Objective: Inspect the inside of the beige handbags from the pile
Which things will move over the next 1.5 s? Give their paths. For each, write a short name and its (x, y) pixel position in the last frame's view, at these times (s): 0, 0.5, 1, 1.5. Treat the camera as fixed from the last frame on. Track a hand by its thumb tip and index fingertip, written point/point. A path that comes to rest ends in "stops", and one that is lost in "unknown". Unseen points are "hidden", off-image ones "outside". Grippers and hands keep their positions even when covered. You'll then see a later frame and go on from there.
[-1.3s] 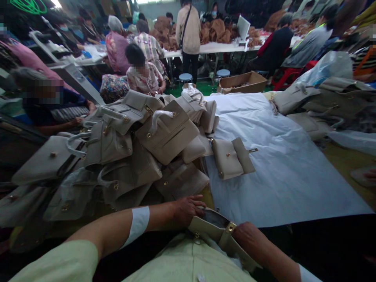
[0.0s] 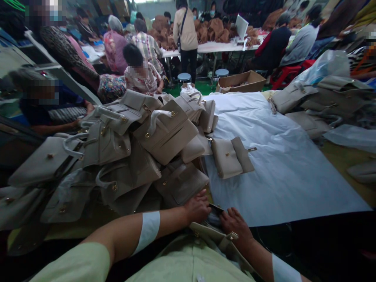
left hand: (209, 213)/(207, 212) (208, 228)/(208, 218) (201, 219)/(200, 215) (203, 218)/(202, 212)

